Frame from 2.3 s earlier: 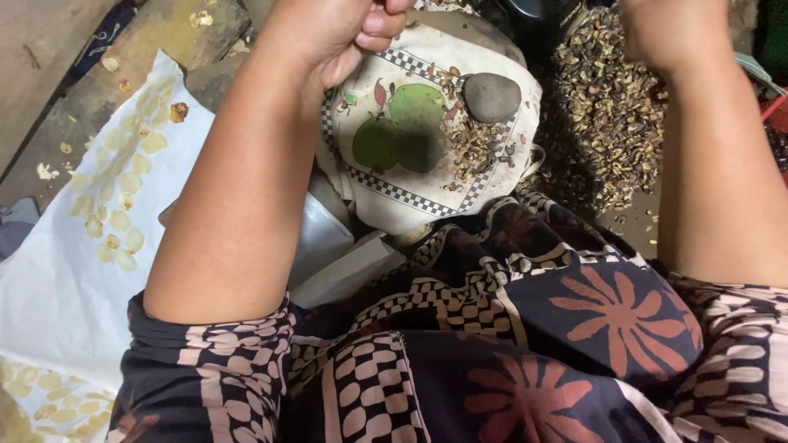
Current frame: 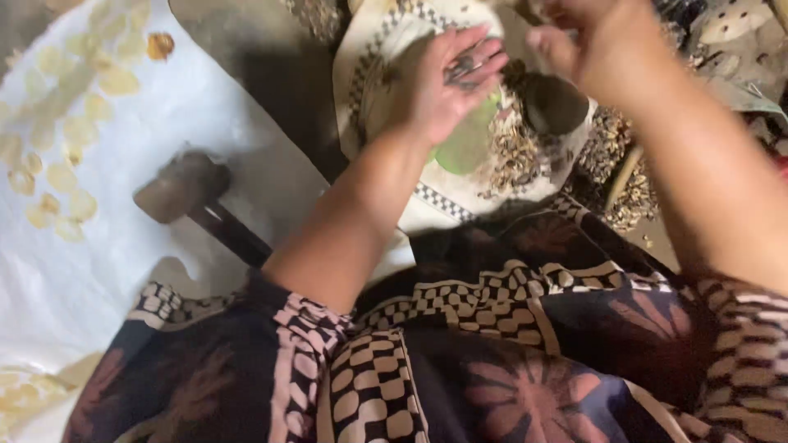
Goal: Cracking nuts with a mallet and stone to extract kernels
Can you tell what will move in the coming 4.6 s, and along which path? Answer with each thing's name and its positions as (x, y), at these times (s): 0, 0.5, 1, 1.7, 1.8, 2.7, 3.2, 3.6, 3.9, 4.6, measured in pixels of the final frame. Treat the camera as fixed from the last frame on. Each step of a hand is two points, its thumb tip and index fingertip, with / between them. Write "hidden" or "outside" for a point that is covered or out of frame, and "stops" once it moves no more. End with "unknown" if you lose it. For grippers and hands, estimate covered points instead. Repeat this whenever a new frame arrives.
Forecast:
round grey stone: (555, 103) (536, 87) (515, 79) (514, 82) (546, 71) (532, 74) (495, 94) (461, 101) (497, 76) (482, 82)
handful of dark nuts: (462, 69) (459, 111) (450, 92) (454, 101) (461, 105) (438, 99) (436, 98) (435, 99) (433, 100) hidden
left hand: (455, 32)/(488, 28) (458, 116)/(457, 99) (452, 106)/(446, 97) (456, 107)/(451, 89) (464, 112)/(459, 102) (434, 104)/(438, 86) (436, 100)/(430, 97) (421, 111)/(433, 95) (432, 106)/(432, 93) (419, 110)/(439, 87)
right hand: (535, 40)/(533, 11) (521, 108)/(535, 80) (504, 102)/(516, 67) (500, 91)/(512, 66) (528, 80)/(537, 61) (520, 91)/(537, 44) (488, 115)/(492, 78) (459, 128)/(455, 95) (492, 95)/(503, 65) (478, 103)/(484, 67)

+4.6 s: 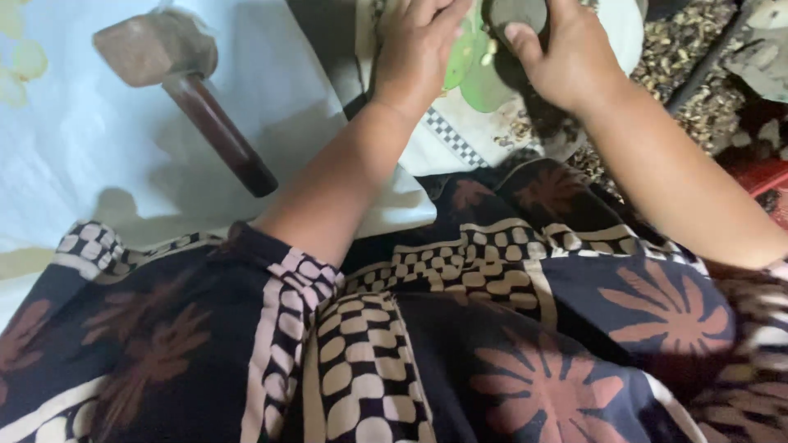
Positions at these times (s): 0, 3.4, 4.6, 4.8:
handful of pale kernels: hidden hidden (453, 22) (479, 84)
left hand: (445, 28)/outside (559, 106)/(563, 96) (474, 31)/(485, 42) (482, 69)/(470, 65)

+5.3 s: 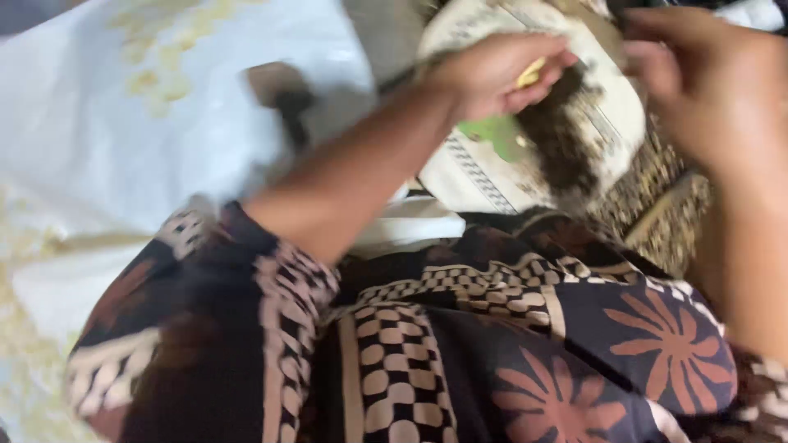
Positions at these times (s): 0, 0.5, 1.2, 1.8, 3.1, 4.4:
mallet with dark brown handle: (288, 108) (287, 108) outside outside (280, 4) (238, 36)
handful of pale kernels: (531, 74) (184, 40) hidden hidden hidden hidden
left hand: (568, 39)/(574, 67) (158, 25)/(154, 20) (303, 17)/(300, 9) (249, 33)/(244, 25) (239, 56)/(220, 44) (211, 68)/(206, 57)
right hand: (637, 43)/(630, 19) (278, 119)/(300, 102) outside (321, 14)/outside (291, 25)/(318, 14) (267, 54)/(290, 41)

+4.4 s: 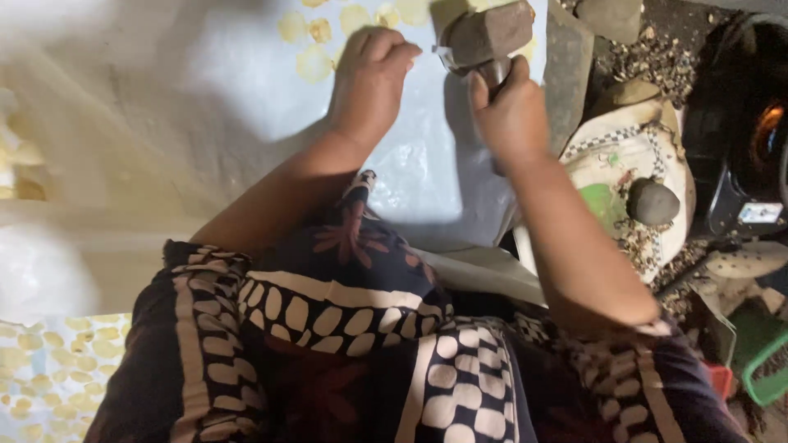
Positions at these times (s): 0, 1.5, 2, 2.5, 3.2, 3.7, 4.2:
mallet with dark brown handle: (492, 62) (456, 27) (456, 41) (498, 190) (559, 126) (592, 129) (592, 129)
left hand: (410, 58)/(416, 47) (364, 62)/(362, 31) (371, 70)/(358, 29) (413, 109)/(376, 24) (315, 117)/(331, 77) (510, 253)/(481, 230) (600, 281)/(584, 270)
right hand: (477, 77)/(504, 76) (449, 21)/(468, 31) (445, 52)/(482, 55) (479, 187)/(501, 192) (525, 160)/(544, 146) (613, 264)/(616, 261) outside

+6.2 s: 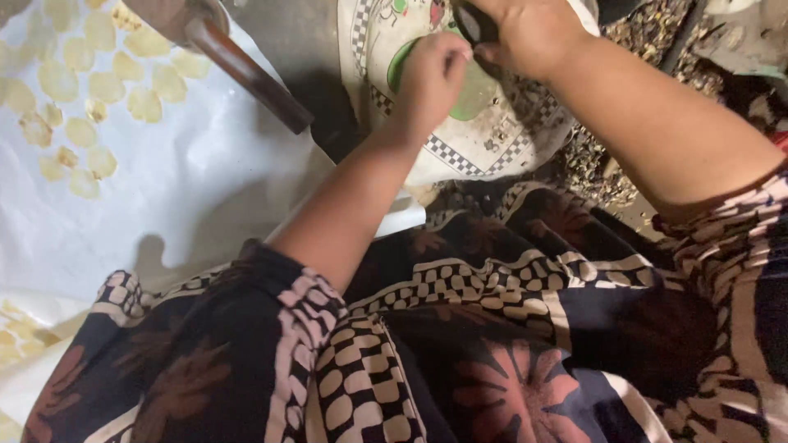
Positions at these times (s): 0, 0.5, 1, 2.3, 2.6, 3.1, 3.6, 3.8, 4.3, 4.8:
round grey stone: hidden (517, 79) (504, 57) (472, 67) (486, 62) (485, 29) (475, 37) (481, 30) (482, 54) (478, 43)
handful of dark nuts: hidden (472, 75) (447, 67) (432, 51) (431, 52) (428, 45) (427, 54) (433, 56) (447, 59) hidden
left hand: (461, 57)/(469, 53) (474, 84)/(471, 69) (445, 69)/(450, 54) (422, 72)/(435, 42) (430, 70)/(434, 42) (431, 61)/(430, 43) (432, 67)/(428, 33) (421, 63)/(429, 45) (450, 67)/(443, 57) (422, 69)/(431, 50)

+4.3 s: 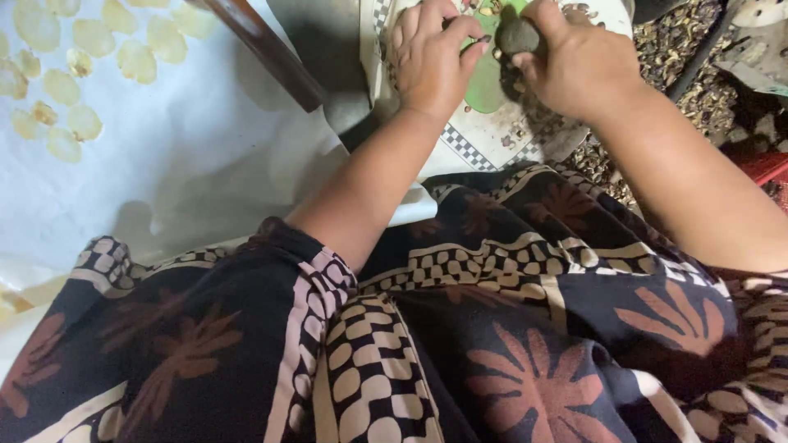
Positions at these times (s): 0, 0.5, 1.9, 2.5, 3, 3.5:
round grey stone: (518, 38) (516, 26) (470, 22) (474, 18) (461, 11) (566, 13)
left hand: (483, 49)/(479, 38) (452, 48)/(466, 27) (425, 54)/(433, 43) (428, 50)/(418, 1) (432, 63)/(422, 8) (430, 59)/(425, 8)
right hand: (516, 56)/(530, 17) (515, 37)/outside (470, 51)/outside (480, 43)/outside (463, 33)/(482, 2) (550, 69)/outside

